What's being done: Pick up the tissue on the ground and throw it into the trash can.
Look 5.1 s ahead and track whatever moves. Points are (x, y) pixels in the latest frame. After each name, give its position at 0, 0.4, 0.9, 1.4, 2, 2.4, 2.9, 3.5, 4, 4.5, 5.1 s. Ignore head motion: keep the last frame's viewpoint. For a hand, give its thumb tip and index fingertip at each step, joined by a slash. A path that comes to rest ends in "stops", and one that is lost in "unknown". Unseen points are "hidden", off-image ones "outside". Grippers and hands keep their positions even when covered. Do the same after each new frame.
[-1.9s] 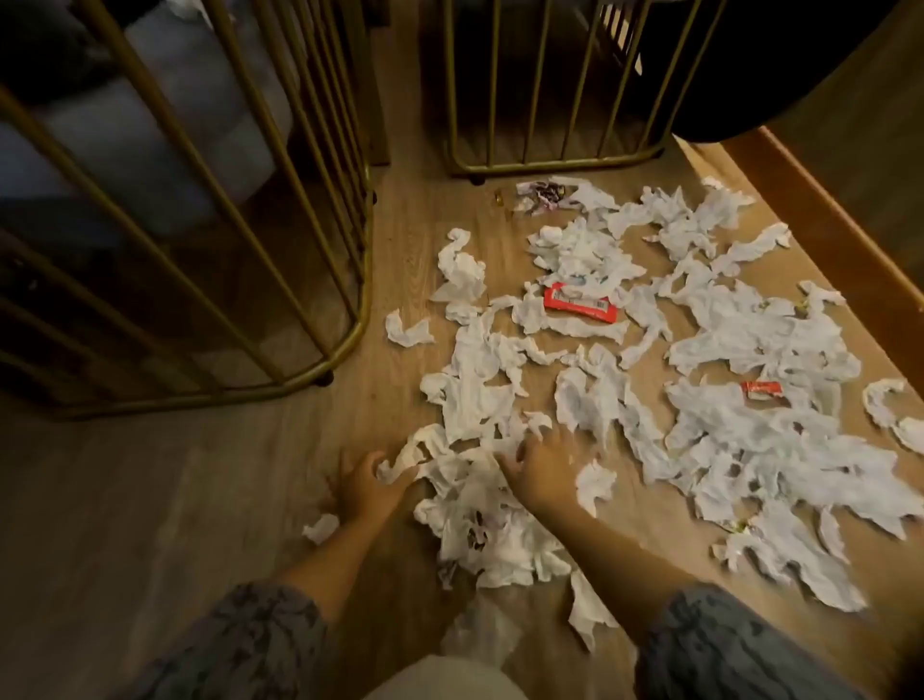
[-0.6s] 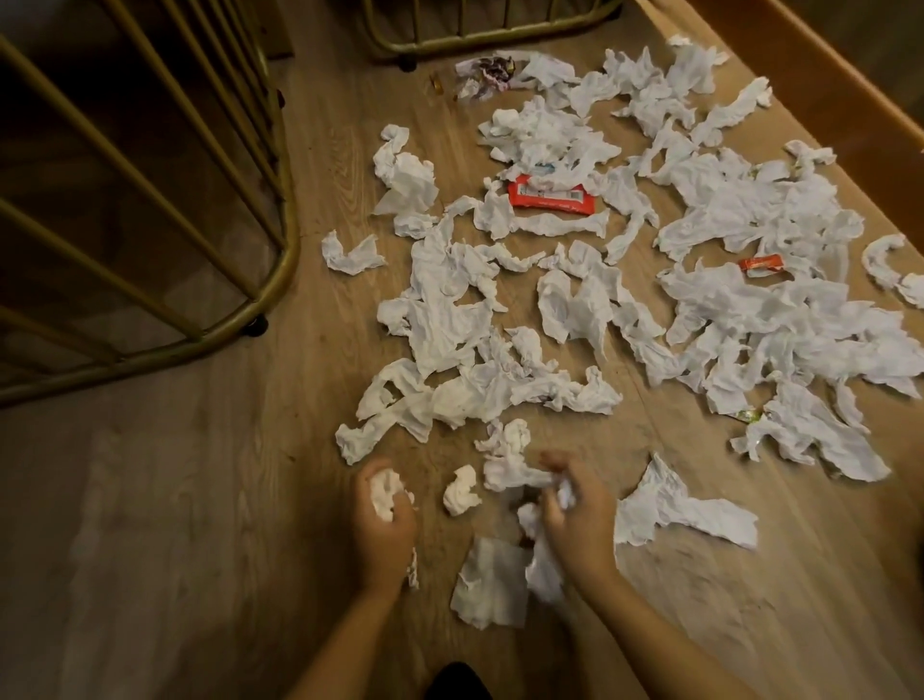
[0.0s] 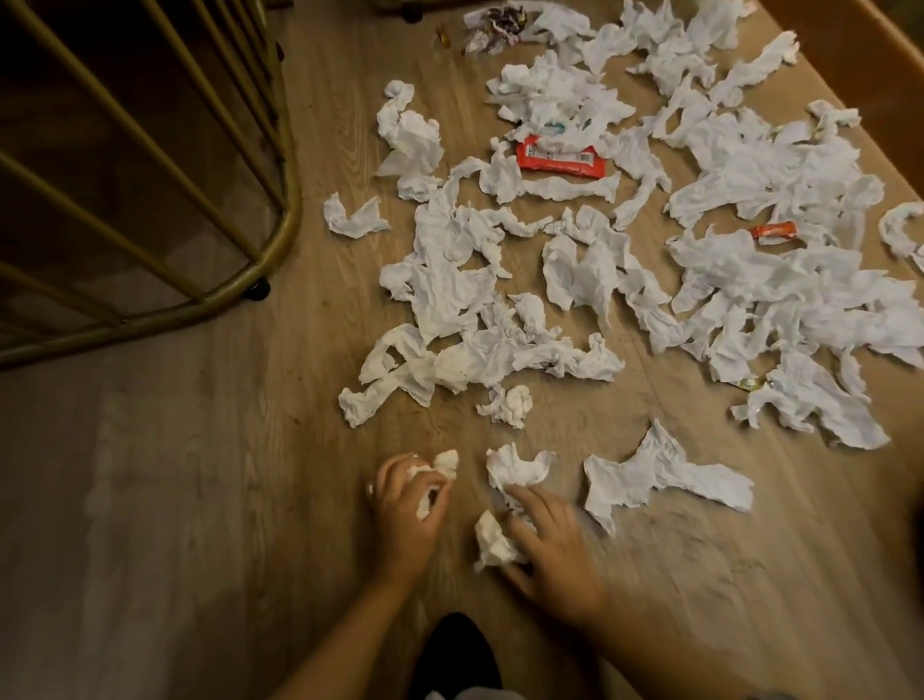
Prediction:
crumpled white tissue wad: (430, 482) (488, 368) outside outside hidden hidden hidden hidden hidden hidden hidden
crumpled white tissue wad: (505, 512) (567, 402) outside outside outside stops
crumpled white tissue wad: hidden hidden hidden hidden hidden hidden (565, 514) (527, 435) (494, 383) (464, 449) (459, 437)
crumpled white tissue wad: (661, 473) (661, 473) (661, 473) (661, 473) (661, 473) (661, 473) (692, 477) (564, 392) (563, 336) (579, 371) (526, 405)
left hand: (449, 489)/(447, 483) (497, 366)/(514, 353) outside outside outside (650, 390)/(685, 374) (581, 525)/(575, 522) (532, 434)/(529, 412) (520, 372)/(500, 385) (469, 450)/(463, 434) (483, 443)/(473, 446)
right hand: (490, 565)/(497, 525) (573, 406)/(579, 416) outside outside outside (727, 444)/(720, 400) (680, 480)/(681, 474) (556, 397)/(536, 355) (565, 357)/(561, 320) (572, 371)/(572, 360) (522, 416)/(531, 401)

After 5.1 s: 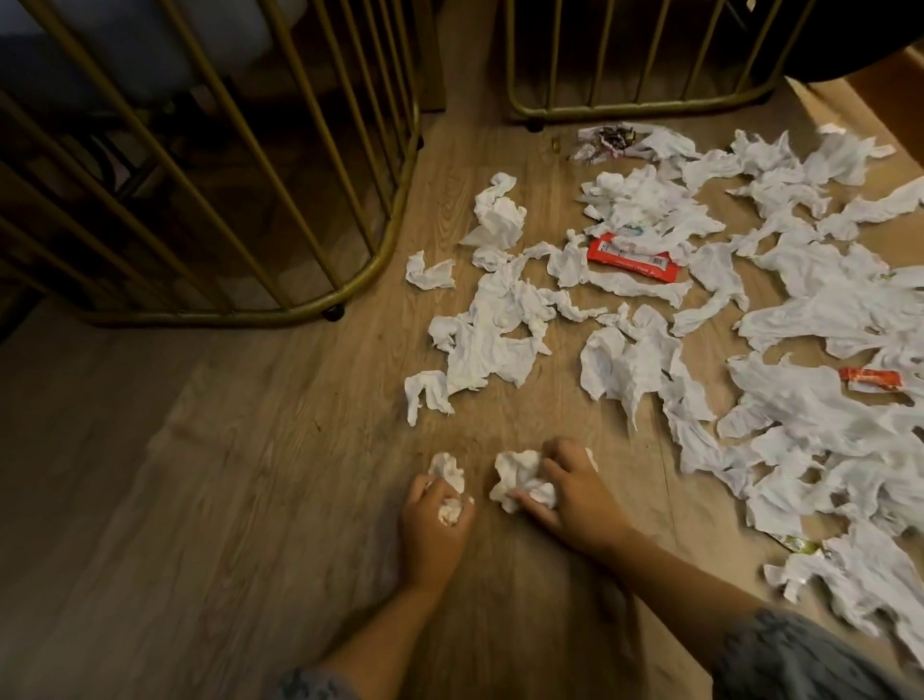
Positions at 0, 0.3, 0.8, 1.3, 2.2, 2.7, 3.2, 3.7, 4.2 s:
crumpled white tissue wad: (448, 488) (472, 513) (663, 447) hidden hidden hidden hidden hidden hidden
crumpled white tissue wad: (524, 479) (581, 501) (875, 522) hidden hidden hidden hidden hidden hidden
crumpled white tissue wad: hidden hidden hidden hidden (751, 472) (740, 489) (722, 466) (732, 404) (703, 482)
crumpled white tissue wad: (859, 577) (859, 577) (859, 577) (859, 577) (860, 567) (780, 581) outside outside (828, 618)
left hand: (470, 502)/(458, 501) (493, 507)/(486, 475) (687, 454)/(704, 437) unknown
right hand: (512, 487)/(531, 477) (571, 516)/(556, 468) (766, 476)/(780, 457) unknown

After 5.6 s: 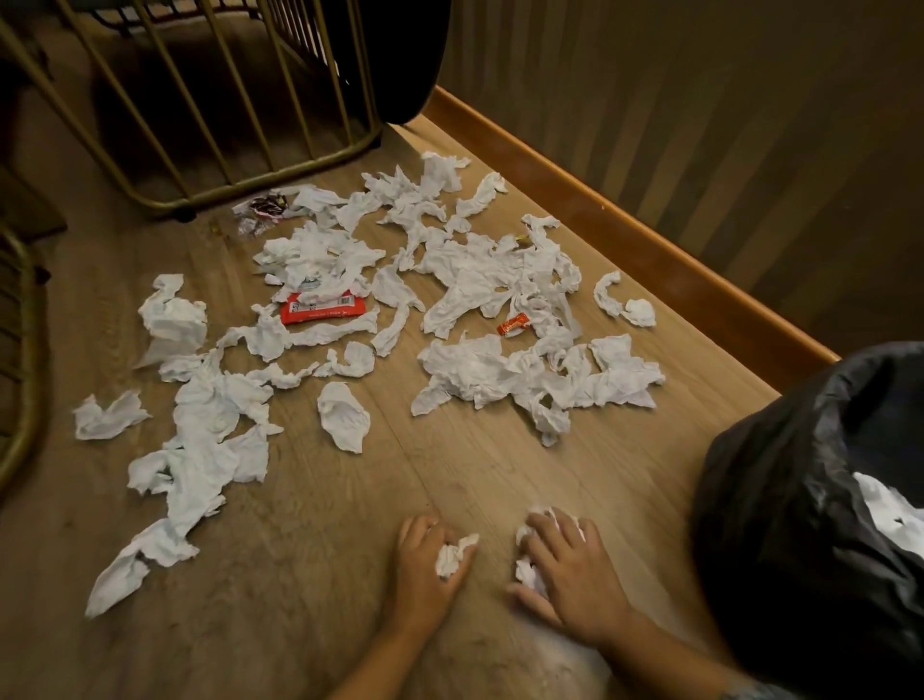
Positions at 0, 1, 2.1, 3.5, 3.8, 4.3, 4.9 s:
crumpled white tissue wad: (455, 556) outside hidden hidden hidden hidden hidden
crumpled white tissue wad: (537, 556) outside hidden hidden hidden hidden hidden
crumpled white tissue wad: (140, 563) (140, 563) (140, 563) (171, 540) (149, 455) (159, 434) (237, 281)
crumpled white tissue wad: (202, 440) (202, 440) (202, 440) (200, 435) (217, 418) (220, 424) (327, 320)
left hand: (471, 544)/(453, 550) outside (225, 377)/(228, 374) (167, 527)/(168, 508) (130, 455)/(149, 422) (178, 428)/(159, 432) (253, 284)/(246, 272)
right hand: (509, 584)/(524, 551) outside (301, 382)/(319, 364) (203, 481)/(219, 467) (239, 443)/(241, 419) (211, 453)/(231, 431) (330, 336)/(321, 320)

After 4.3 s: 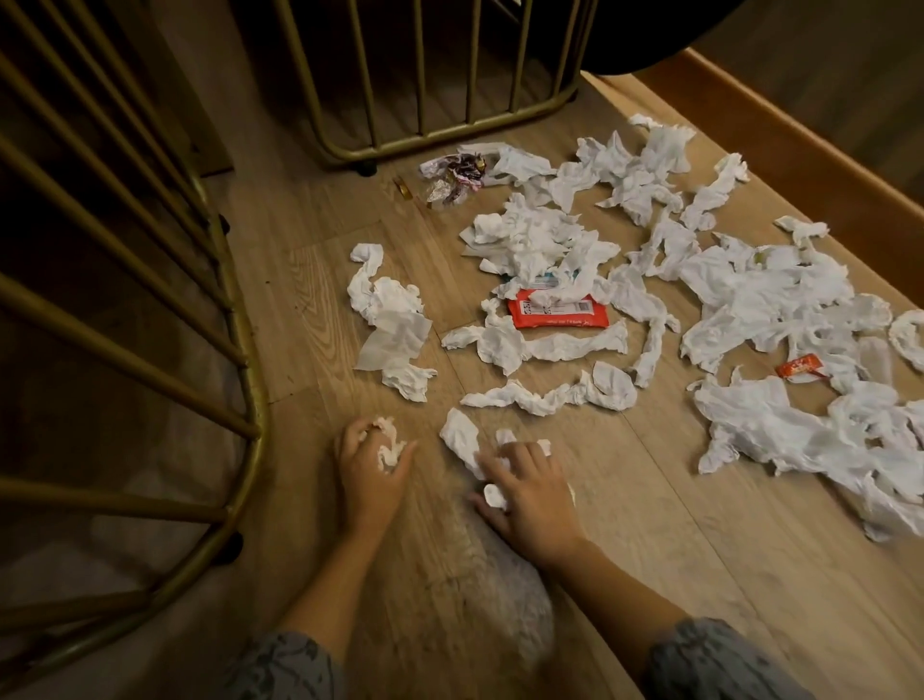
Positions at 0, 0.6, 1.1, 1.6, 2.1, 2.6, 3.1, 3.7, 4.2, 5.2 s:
crumpled white tissue wad: (385, 446) (618, 302) outside outside hidden hidden hidden hidden hidden hidden
crumpled white tissue wad: (491, 462) (733, 377) outside hidden hidden hidden hidden hidden hidden hidden
crumpled white tissue wad: (751, 419) (751, 419) (751, 419) (751, 419) (751, 419) (751, 419) (757, 432) (732, 400) (814, 422) (810, 473)
crumpled white tissue wad: (859, 440) (859, 440) (859, 440) (859, 440) (859, 440) (859, 440) (805, 476) (846, 474) (914, 520) (908, 575)
left hand: (415, 446)/(391, 446) (602, 312)/(593, 295) outside outside outside (890, 329)/(889, 317) (794, 481)/(787, 439) (775, 367)/(787, 385) (864, 389)/(864, 397) (883, 529)/(818, 475)
right hand: (473, 492)/(482, 462) (663, 384)/(649, 360) outside outside outside outside (822, 496)/(849, 456) outside/(906, 465) outside (888, 601)/(898, 570)

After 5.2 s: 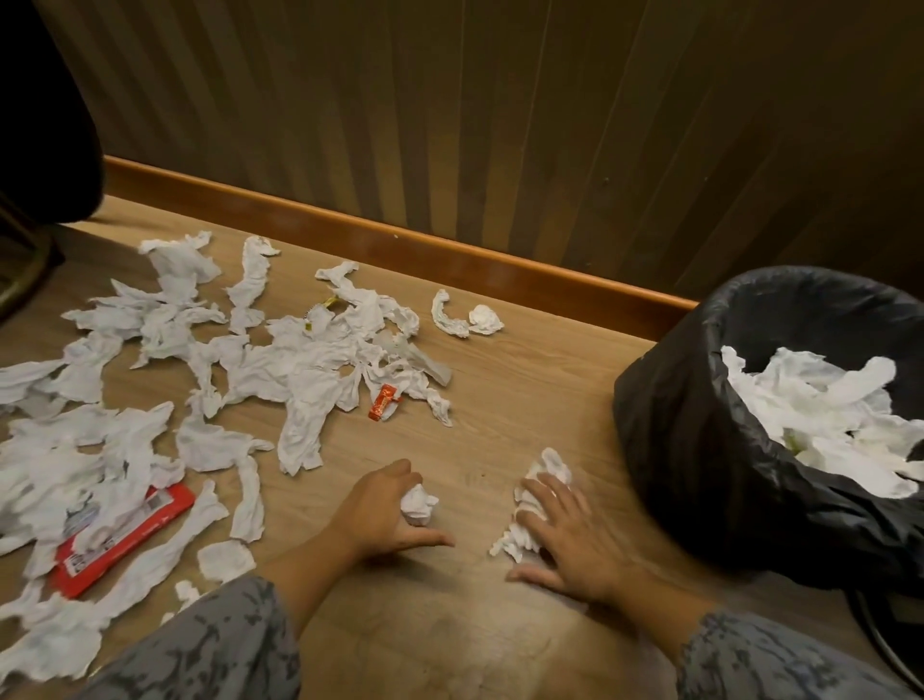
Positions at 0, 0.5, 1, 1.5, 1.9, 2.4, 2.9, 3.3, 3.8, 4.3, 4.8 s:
crumpled white tissue wad: (419, 504) (478, 349) (791, 311) hidden hidden hidden hidden hidden hidden hidden hidden
crumpled white tissue wad: (533, 505) (565, 368) (912, 330) hidden hidden hidden hidden hidden hidden hidden hidden
crumpled white tissue wad: (178, 620) (178, 620) (178, 620) (178, 620) (178, 620) (178, 620) (175, 629) (165, 592) (177, 603) (114, 541) (220, 491)
left hand: (457, 533)/(421, 503) (497, 329)/(489, 324) (782, 342)/(786, 317) (591, 327)/(608, 312) (151, 480)/(153, 479) outside outside outside (48, 699)/(55, 671) outside (77, 526)/(55, 498)
right hand: (509, 567)/(517, 517) (549, 366)/(545, 338) (923, 299)/(883, 325) (643, 269)/(635, 272) (200, 489)/(227, 497) (124, 575)/(148, 499) (193, 632)/(198, 624) (148, 560)/(161, 565) (174, 620)/(176, 612) (76, 550)/(97, 553) (203, 496)/(184, 500)

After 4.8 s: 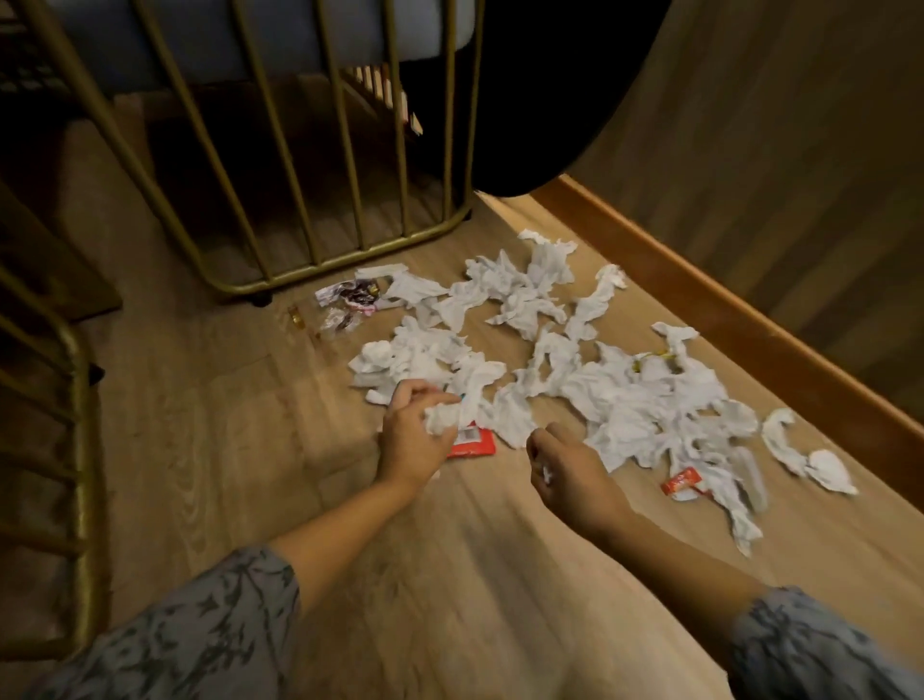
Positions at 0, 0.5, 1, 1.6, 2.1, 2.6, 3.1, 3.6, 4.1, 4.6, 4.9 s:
crumpled white tissue wad: (445, 417) outside hidden hidden hidden hidden hidden hidden hidden hidden hidden
crumpled white tissue wad: (544, 471) outside outside hidden hidden hidden hidden hidden hidden hidden hidden
crumpled white tissue wad: (510, 414) (510, 414) (510, 414) (510, 414) (510, 414) (510, 414) (540, 398) (558, 400) (529, 520) (549, 460) (644, 363)
crumpled white tissue wad: (628, 411) (628, 411) (628, 411) (628, 411) (628, 411) (603, 429) (601, 437) (634, 469) (562, 558) (594, 531) (688, 432)
small orange candy wrapper: (680, 481) (680, 481) (680, 481) (680, 481) (680, 481) (680, 481) (680, 481) (680, 481) (520, 606) hidden hidden
left hand: (451, 428)/(456, 401) outside outside outside (687, 402)/(691, 400) (517, 422)/(491, 372) (540, 407)/(552, 408) (557, 355)/(561, 363) (550, 539)/(549, 519) (554, 467)/(576, 457) (678, 371)/(655, 372)
right hand: (538, 468)/(533, 464) outside unknown

